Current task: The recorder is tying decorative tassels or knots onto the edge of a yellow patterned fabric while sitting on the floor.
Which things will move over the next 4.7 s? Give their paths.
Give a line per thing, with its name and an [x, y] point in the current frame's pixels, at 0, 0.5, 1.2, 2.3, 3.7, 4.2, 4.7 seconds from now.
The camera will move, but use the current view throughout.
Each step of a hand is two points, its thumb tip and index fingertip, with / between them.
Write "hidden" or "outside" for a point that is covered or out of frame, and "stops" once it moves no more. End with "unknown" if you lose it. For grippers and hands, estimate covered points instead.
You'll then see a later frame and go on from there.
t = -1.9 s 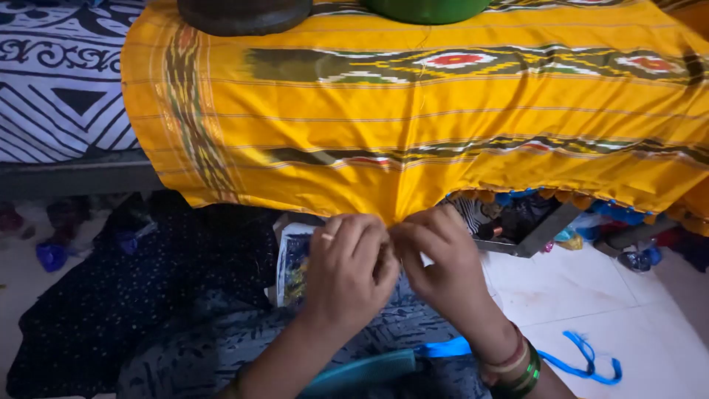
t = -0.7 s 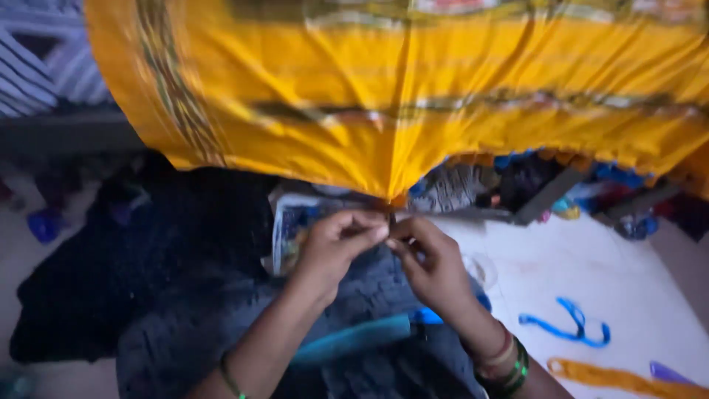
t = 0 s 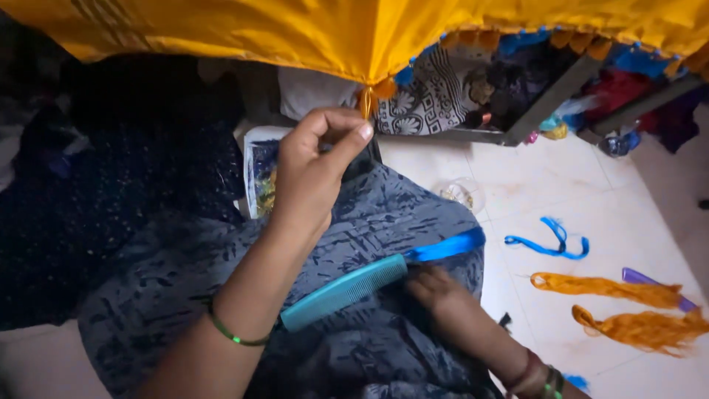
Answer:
yellow patterned fabric: [366, 28] [407, 10] outside outside [369, 3] [369, 3] outside
black-handled scissors: hidden [493, 326] [452, 206] [466, 167] hidden [366, 311] [366, 311]
orange thread bundle: [367, 107] [380, 98] [363, 113] [358, 146] [278, 296] [403, 134] [406, 182]
left hand: [369, 131]/[363, 125] [386, 123]/[378, 120] [348, 125]/[342, 134] [360, 129]/[357, 145] [269, 285]/[284, 284] [347, 133]/[337, 118] [366, 114]/[389, 105]
right hand: [433, 306]/[409, 283] [518, 344]/[497, 325] [486, 252]/[482, 247] [480, 218]/[498, 165] [312, 296]/[292, 286] [407, 166]/[407, 154] [411, 171]/[412, 169]

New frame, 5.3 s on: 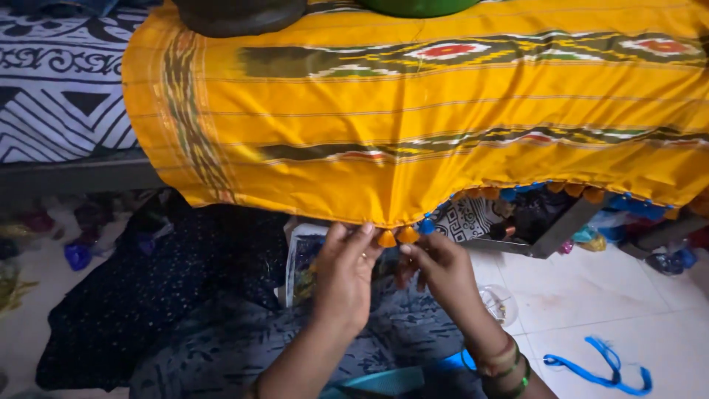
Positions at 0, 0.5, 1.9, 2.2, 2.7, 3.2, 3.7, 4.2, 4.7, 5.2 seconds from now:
yellow patterned fabric: [404, 111] [397, 116] [414, 115] [406, 119] [403, 126] [402, 122] [410, 124] [424, 123] [369, 121] [370, 126]
orange thread bundle: [405, 269] [396, 269] [370, 276] [367, 264] [381, 261] [379, 247] [401, 280] [379, 255] [391, 248] [389, 253]
left hand: [364, 226]/[369, 218] [369, 246]/[372, 234] [376, 233]/[383, 227] [376, 231]/[388, 226] [377, 234]/[389, 251] [375, 227]/[391, 230] [376, 246]/[382, 232] [377, 247]/[386, 248] [383, 232]/[393, 239] [376, 235]/[376, 227]
right hand: [407, 250]/[409, 255] [405, 253]/[391, 252] [417, 251]/[422, 248] [394, 232]/[396, 220] [414, 221]/[427, 221] [437, 196]/[449, 197] [467, 278]/[457, 279] [392, 219]/[380, 226] [398, 240]/[392, 244] [401, 241]/[394, 243]

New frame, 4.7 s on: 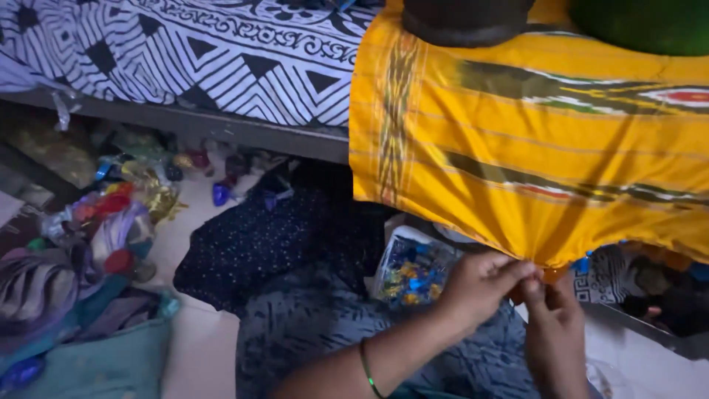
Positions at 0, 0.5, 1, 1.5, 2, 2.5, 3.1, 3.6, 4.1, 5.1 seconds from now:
yellow patterned fabric: [537, 150] [540, 155] [552, 159] [550, 159] [615, 168] [621, 165] [625, 169] [623, 164] [609, 151] [531, 150]
left hand: [526, 267]/[532, 277] [528, 268]/[525, 259] [536, 285]/[535, 281] [538, 281]/[541, 288] [533, 284]/[531, 276] [537, 279]/[536, 269] [540, 277]/[541, 269] [541, 277]/[541, 276] [541, 267]/[546, 274] [520, 249]/[524, 257]
right hand: [533, 280]/[522, 281] [538, 282]/[525, 281] [562, 270]/[536, 265] [545, 285]/[525, 287] [621, 314]/[614, 306] [683, 164]/[662, 168] [650, 245]/[636, 233] [617, 274]/[616, 265] [545, 331]/[543, 316] unknown

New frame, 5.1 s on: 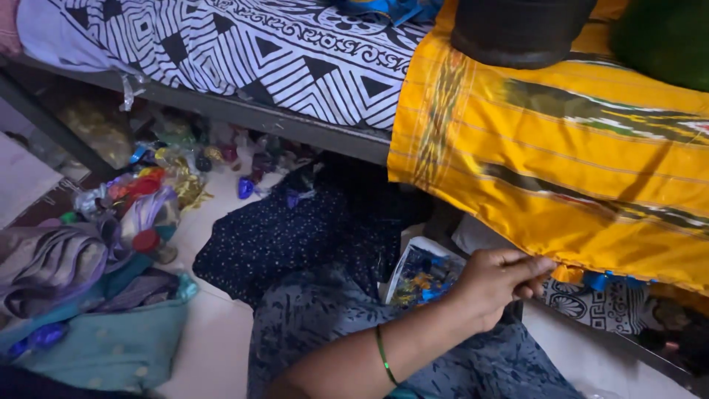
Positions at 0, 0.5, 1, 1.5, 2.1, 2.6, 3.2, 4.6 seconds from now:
yellow patterned fabric: [559, 172] [544, 170] [548, 175] [548, 173] [630, 187] [572, 166] [571, 155] [571, 165]
left hand: [545, 265]/[549, 274] [539, 266]/[546, 271] [558, 283]/[558, 291] [567, 278]/[569, 288] [566, 287]/[573, 300] [578, 286]/[571, 291] [565, 288]/[566, 286] [563, 290]/[558, 288]

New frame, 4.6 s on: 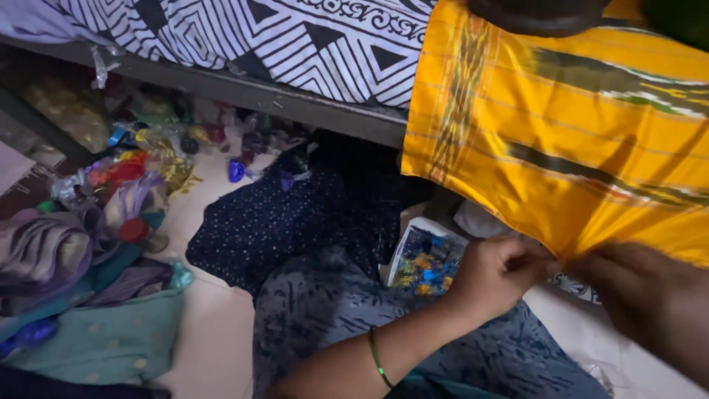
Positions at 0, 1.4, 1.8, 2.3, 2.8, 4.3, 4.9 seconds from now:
yellow patterned fabric: [565, 139] [665, 167] [645, 162] [649, 162] [644, 163] [637, 164] [658, 169]
orange thread bundle: hidden hidden [537, 277] [548, 273] hidden hidden [558, 284]
left hand: [551, 268]/[545, 266] [546, 278]/[551, 267] [546, 282]/[535, 276] [545, 276]/[537, 272] [556, 283]/[548, 278] [541, 298]/[546, 292] [538, 277]/[553, 269]
right hand: [596, 289]/[572, 268] [567, 261]/[569, 242] [564, 278]/[558, 278] [562, 274]/[554, 278] [557, 268]/[560, 271] [592, 269]/[597, 265] [570, 298]/[569, 294]

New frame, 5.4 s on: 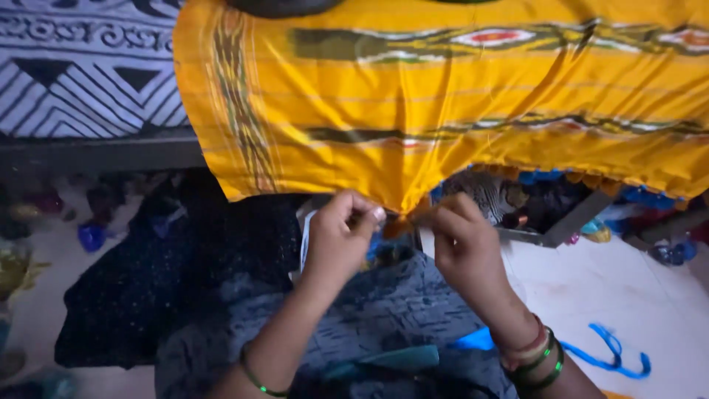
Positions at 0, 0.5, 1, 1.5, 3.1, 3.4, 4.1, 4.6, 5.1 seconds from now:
yellow patterned fabric: [432, 100] [427, 97] [434, 97] [432, 105] [364, 82] [379, 79] [430, 74] [424, 74] [429, 85]
black-handled scissors: [438, 383] [438, 383] [438, 383] [438, 383] hidden [495, 285] [495, 308] [522, 288] [453, 292]
orange thread bundle: [393, 227] [393, 233] [393, 239] [393, 246] [394, 207] [388, 210] [373, 217] [375, 199] [373, 230]
left hand: [379, 209]/[375, 212] [400, 218]/[397, 214] [393, 221]/[386, 216] [398, 226]/[389, 224] [394, 223]/[387, 221] [387, 199]/[389, 198] [354, 205]/[351, 197] [378, 200]/[384, 198] [374, 228]/[374, 238]
right hand: [435, 227]/[415, 217] [421, 204]/[417, 191] [406, 221]/[397, 207] [423, 227]/[421, 220] unknown

